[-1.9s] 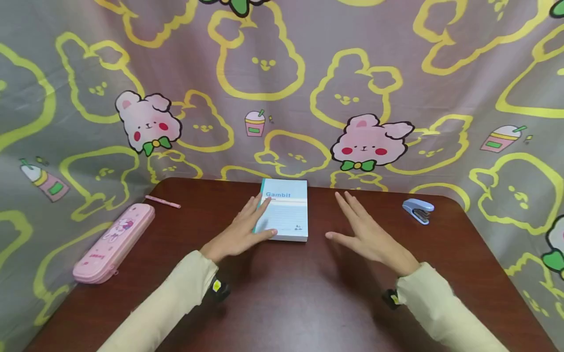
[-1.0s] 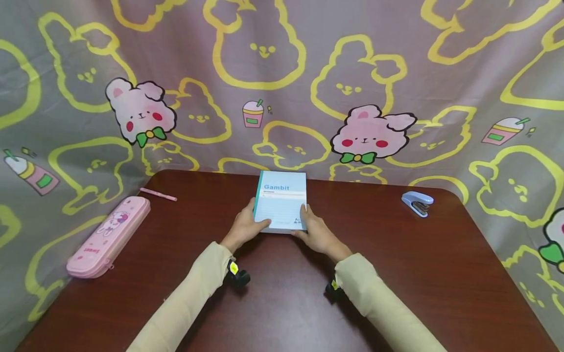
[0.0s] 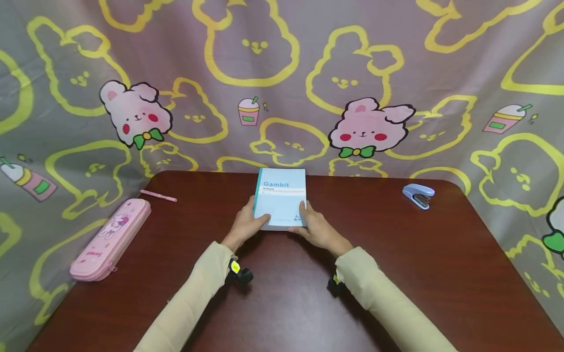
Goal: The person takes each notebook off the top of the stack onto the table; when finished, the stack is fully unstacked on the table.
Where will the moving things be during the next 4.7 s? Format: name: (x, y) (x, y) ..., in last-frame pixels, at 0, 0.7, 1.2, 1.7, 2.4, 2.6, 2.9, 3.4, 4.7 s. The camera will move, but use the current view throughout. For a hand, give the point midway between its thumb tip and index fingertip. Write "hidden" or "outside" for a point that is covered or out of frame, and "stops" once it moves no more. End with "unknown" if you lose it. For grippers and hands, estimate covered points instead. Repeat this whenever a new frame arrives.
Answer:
light blue Gambit notebook: (280, 197) (282, 194) (282, 193) (270, 187) (213, 187) (208, 191) (212, 195) (217, 201) (216, 203)
left hand: (264, 204) (265, 195) (265, 199) (252, 195) (192, 197) (187, 200) (191, 203) (197, 210) (264, 210)

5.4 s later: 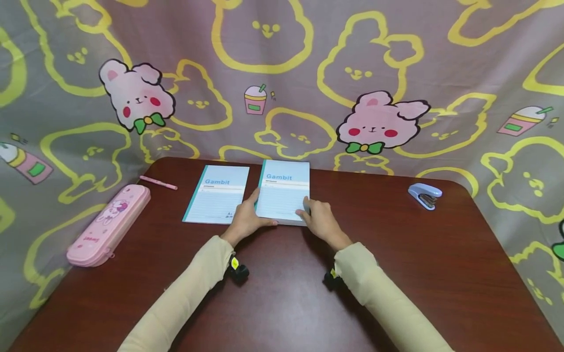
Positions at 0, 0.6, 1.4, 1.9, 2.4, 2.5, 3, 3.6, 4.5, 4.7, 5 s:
light blue Gambit notebook: (284, 190) (287, 192) (287, 191) (314, 177) (345, 180) (347, 183) (340, 200) (337, 201) (341, 204) stops
right hand: (298, 205) (307, 205) (305, 197) (335, 185) (368, 187) (369, 191) (359, 205) (356, 210) (302, 200) stops

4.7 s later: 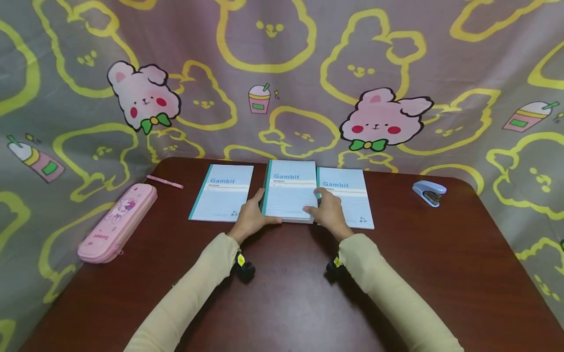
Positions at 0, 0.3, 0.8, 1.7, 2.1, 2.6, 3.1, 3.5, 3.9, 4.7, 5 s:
light blue Gambit notebook: (291, 189) (291, 188) (290, 187) (340, 180) (399, 181) (425, 186) (415, 189) (403, 196) (397, 196) stops
right hand: (309, 199) (310, 196) (308, 195) (369, 187) (429, 191) (455, 198) (444, 200) (430, 205) (424, 205) (418, 205) (348, 199)

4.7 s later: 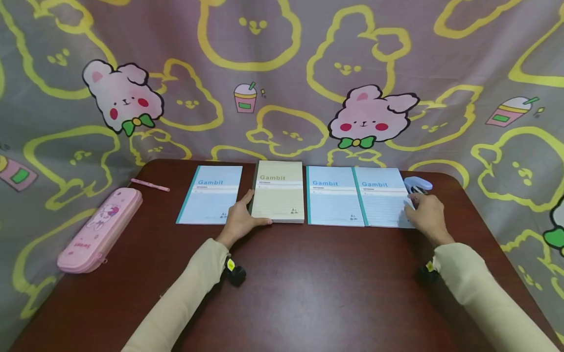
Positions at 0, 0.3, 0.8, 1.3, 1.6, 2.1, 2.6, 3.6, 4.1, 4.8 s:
cream Gambit notebook: (278, 190) (278, 190) (278, 190) (279, 188) (279, 188) (275, 184) (255, 191) (198, 276) stops
left hand: (261, 204) (262, 204) (262, 204) (262, 191) (263, 193) (256, 189) (234, 200) (167, 293) stops
right hand: (407, 201) (338, 198) (291, 213) (292, 211) stops

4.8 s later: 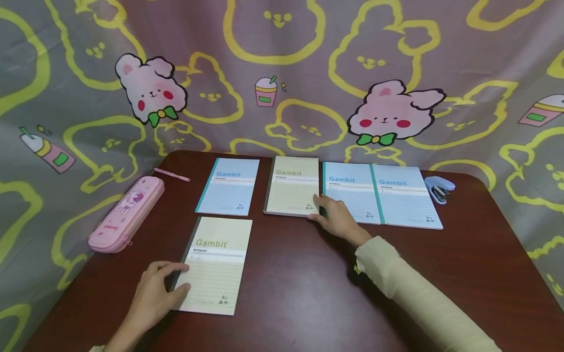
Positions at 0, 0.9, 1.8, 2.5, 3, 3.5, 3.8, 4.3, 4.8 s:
cream Gambit notebook: (213, 263) (221, 272) stops
cream Gambit notebook: (293, 184) (293, 184) (295, 184) (294, 183) (293, 181) (301, 177) (303, 190) (300, 228) (292, 273)
left hand: (187, 277) (275, 191) (277, 199) stops
right hand: (311, 205) (310, 204) (307, 203) (309, 192) (310, 188) (323, 187) (329, 203) (332, 252) (318, 291)

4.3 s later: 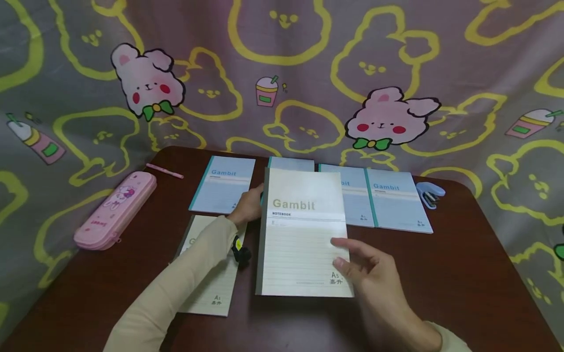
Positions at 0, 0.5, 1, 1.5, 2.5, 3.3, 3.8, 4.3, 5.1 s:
cream Gambit notebook: (304, 228) (291, 273) (286, 269) stops
light blue Gambit notebook: (290, 165) (290, 165) (290, 165) (290, 165) (290, 165) (287, 183) (286, 180) (286, 179) (291, 176)
right hand: (332, 252) (316, 292) (306, 287) (301, 287) (309, 203) (299, 195) (305, 185) (305, 187) (312, 185)

